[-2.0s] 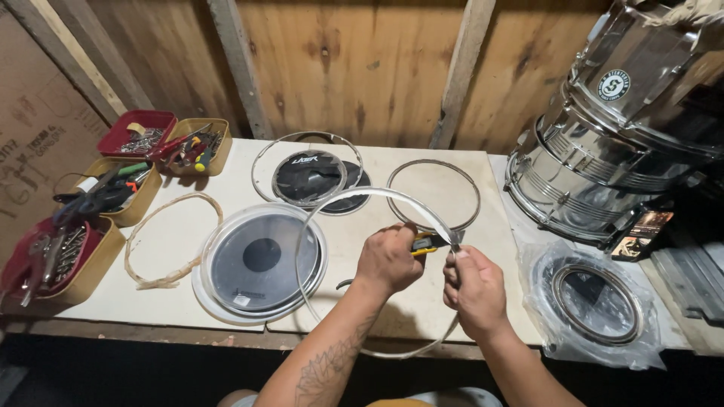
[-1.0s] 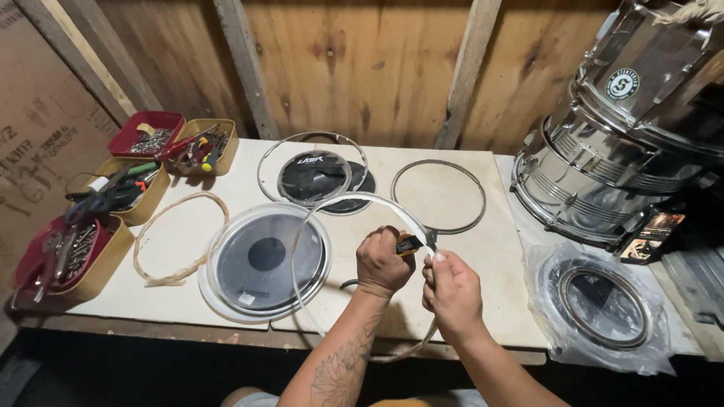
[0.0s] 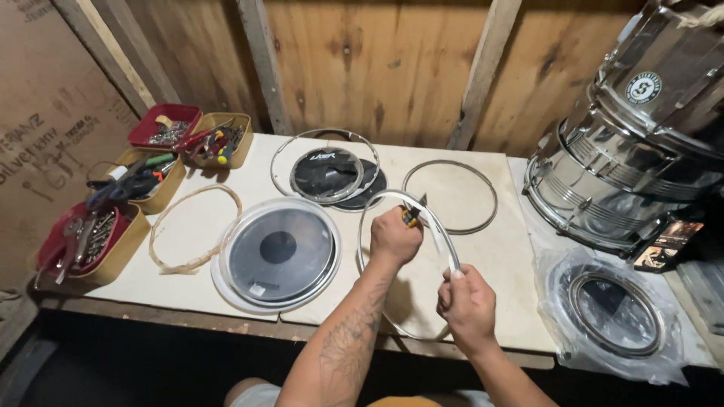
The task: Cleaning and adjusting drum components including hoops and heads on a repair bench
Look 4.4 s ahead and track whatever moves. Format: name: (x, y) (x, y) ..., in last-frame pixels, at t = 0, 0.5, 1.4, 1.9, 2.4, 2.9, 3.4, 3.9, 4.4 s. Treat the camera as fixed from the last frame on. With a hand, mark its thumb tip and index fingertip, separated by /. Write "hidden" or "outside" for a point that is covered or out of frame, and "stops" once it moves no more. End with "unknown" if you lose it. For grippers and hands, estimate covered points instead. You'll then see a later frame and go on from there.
silver drumhead hoop with white film remnants: (409, 265) (427, 268) (433, 244) (441, 260) (447, 266) (461, 269) (454, 259) (476, 253) (464, 251)
yellow utility knife: (411, 215) (431, 230) (446, 234) (451, 230) (426, 211) (416, 211) (443, 244) (168, 211) (262, 239)
thin white plastic strip: (433, 227) (428, 213) (452, 212) (453, 211) (457, 230) (460, 236) (459, 239) (189, 175) (208, 241)
left hand: (416, 219)/(407, 226) (438, 235)/(420, 235) (438, 243)/(432, 237) (448, 240)/(439, 238) (424, 212)/(422, 216) (436, 220)/(435, 222) (473, 246)/(461, 255) (173, 186)/(171, 196) (275, 240)/(272, 242)
right hand: (456, 272)/(446, 279) (461, 238)/(453, 255) (478, 248)/(472, 245) (486, 255)/(474, 271) (490, 286)/(476, 313) (513, 292)/(503, 314) (503, 272)/(488, 283) (531, 258)/(525, 242) (518, 237)/(514, 226)

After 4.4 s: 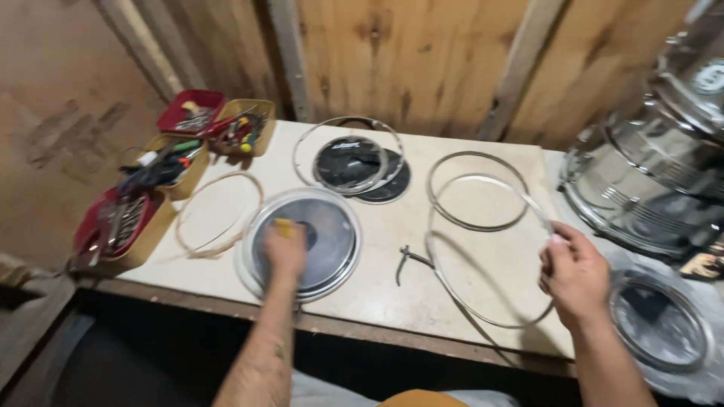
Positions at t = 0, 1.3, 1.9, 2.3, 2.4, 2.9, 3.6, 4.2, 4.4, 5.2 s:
silver drumhead hoop with white film remnants: (493, 250) (452, 272) (480, 262) (490, 267) (487, 258) (451, 269) (455, 268) (450, 272) stops
yellow utility knife: (284, 228) (476, 226) (478, 232) (489, 233) (491, 231) (480, 240) (479, 239) (468, 234) (474, 258) (474, 260)
left hand: (297, 229)/(294, 231) (478, 227)/(471, 232) (484, 232)/(472, 237) (488, 239)/(478, 240) (491, 237)/(479, 238) (484, 244)/(481, 239) (480, 248)/(471, 247) (463, 240)/(460, 243) (463, 264)/(462, 263) (461, 267)/(459, 263)
right hand: (555, 238)/(551, 225) (528, 270)/(512, 283) (524, 287)/(513, 255) (527, 258)/(518, 240) (524, 253)/(510, 245) (520, 259)/(504, 267) (517, 260)/(500, 266) (520, 271)/(503, 276) stops

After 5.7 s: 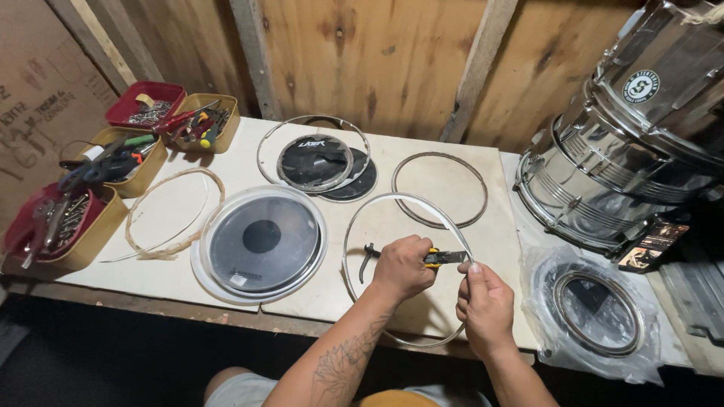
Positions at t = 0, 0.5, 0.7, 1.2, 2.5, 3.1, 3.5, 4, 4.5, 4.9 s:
yellow utility knife: (434, 258) (437, 249) (442, 248) (438, 247) (399, 232) (448, 244) (445, 234) (440, 239) (430, 239) (426, 236)
left hand: (422, 266)/(419, 260) (428, 259)/(422, 255) (432, 259)/(426, 254) (437, 255)/(428, 256) (414, 232)/(403, 242) (445, 253)/(437, 254) (445, 243)/(437, 246) (439, 246)/(434, 248) (431, 247)/(426, 245) (425, 245)/(419, 245)
right hand: (474, 265)/(460, 272) (471, 266)/(457, 273) (470, 267)/(457, 273) (467, 266)/(453, 274) (485, 278)/(471, 285) (482, 275)/(468, 282) (477, 267)/(463, 275) (475, 271)/(461, 279) (469, 272)/(456, 279) (465, 273)/(452, 280)

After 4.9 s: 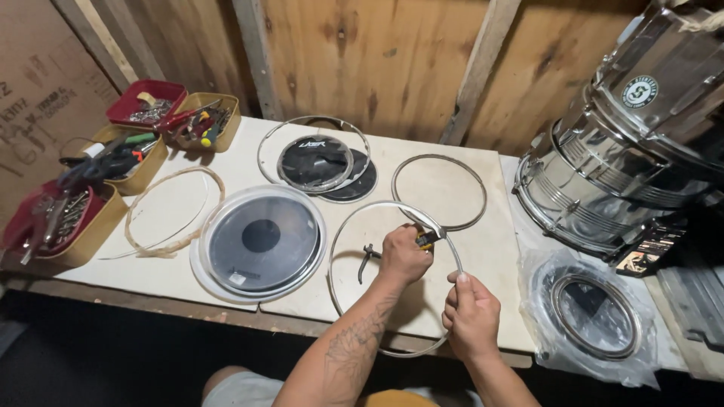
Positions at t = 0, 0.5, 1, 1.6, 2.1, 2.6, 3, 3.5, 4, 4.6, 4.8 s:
silver drumhead hoop with white film remnants: (395, 278) (397, 259) (405, 264) (431, 251) (448, 264) (443, 263) (419, 268) (427, 266) stops
yellow utility knife: (424, 239) (433, 244) (441, 243) (420, 258) (209, 187) (187, 161) (352, 219) (362, 242) stops
left hand: (423, 247)/(418, 248) (425, 250)/(420, 248) (432, 254)/(427, 246) (427, 266)/(411, 263) (210, 199)/(202, 198) (182, 182)/(176, 172) (367, 233)/(372, 215) (375, 251)/(375, 254) stops
right hand: (463, 275)/(450, 283) (467, 278)/(453, 266) (470, 252)/(456, 254) (491, 247)/(479, 247) (513, 257)/(503, 259) (504, 259)/(499, 255) (484, 250)/(475, 250) (610, 258)/(619, 248) (635, 267)/(654, 245) stops

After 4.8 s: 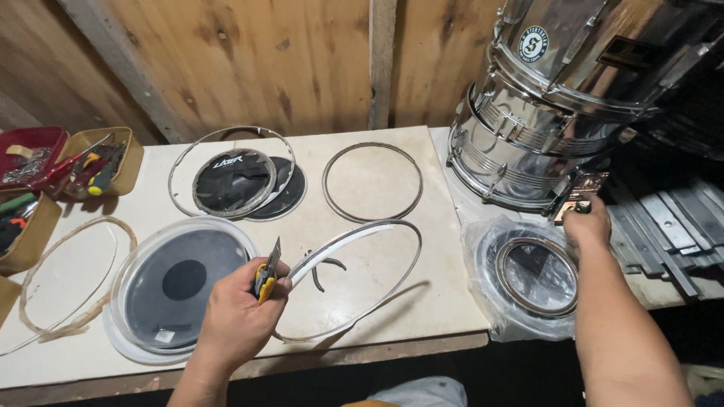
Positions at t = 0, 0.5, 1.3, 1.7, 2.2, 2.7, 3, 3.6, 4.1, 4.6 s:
silver drumhead hoop with white film remnants: (346, 279) (343, 280) (337, 237) (315, 253) (330, 267) (349, 302) (362, 298) (354, 297) (358, 301) (360, 302)
yellow utility knife: (266, 279) (262, 282) (212, 271) (214, 297) (224, 286) (259, 245) (248, 260) (308, 380) (300, 379) (290, 376)
left hand: (284, 282)/(285, 285) (280, 285)/(283, 287) (249, 265)/(243, 260) (229, 275)/(228, 278) (243, 270)/(244, 273) (276, 233)/(277, 240) (270, 268)/(244, 264) (307, 402)/(297, 387) (296, 401)/(292, 375) (287, 393)/(285, 366)
right hand: (569, 213)/(583, 193) (569, 202)/(587, 180) (400, 261)/(388, 258) (393, 266)/(375, 257) (413, 287)/(412, 255) (387, 385)/(407, 377) (375, 356)/(399, 358) (343, 364)/(355, 363) stops

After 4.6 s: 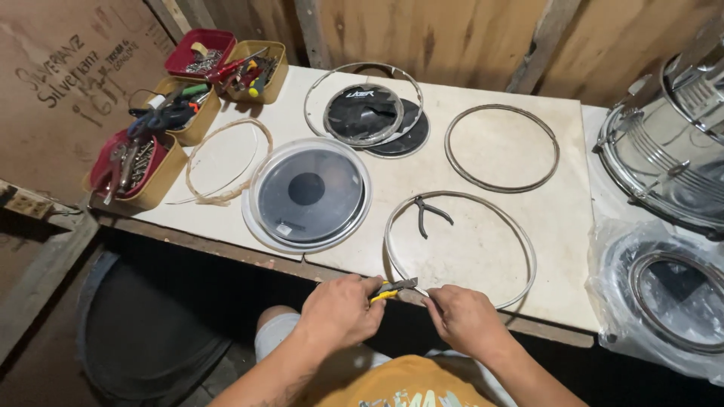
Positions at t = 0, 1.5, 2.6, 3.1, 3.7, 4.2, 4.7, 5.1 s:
yellow utility knife: (386, 292) (399, 309) (396, 299) (397, 300) (397, 301) (397, 293) (385, 295) (407, 303)
left hand: (382, 304)/(381, 283) (400, 318)/(384, 312) (397, 309)/(383, 304) (398, 311)/(386, 299) (398, 312)/(388, 300) (401, 303)/(392, 290) (390, 303)/(385, 292) (406, 310)/(396, 300)
right hand: (427, 302)/(435, 306) (430, 306)/(440, 312) (433, 308)/(445, 314) (434, 308)/(446, 315) (434, 308)/(446, 314) (435, 308)/(443, 312) (435, 312)/(435, 307) (432, 310)/(442, 312)

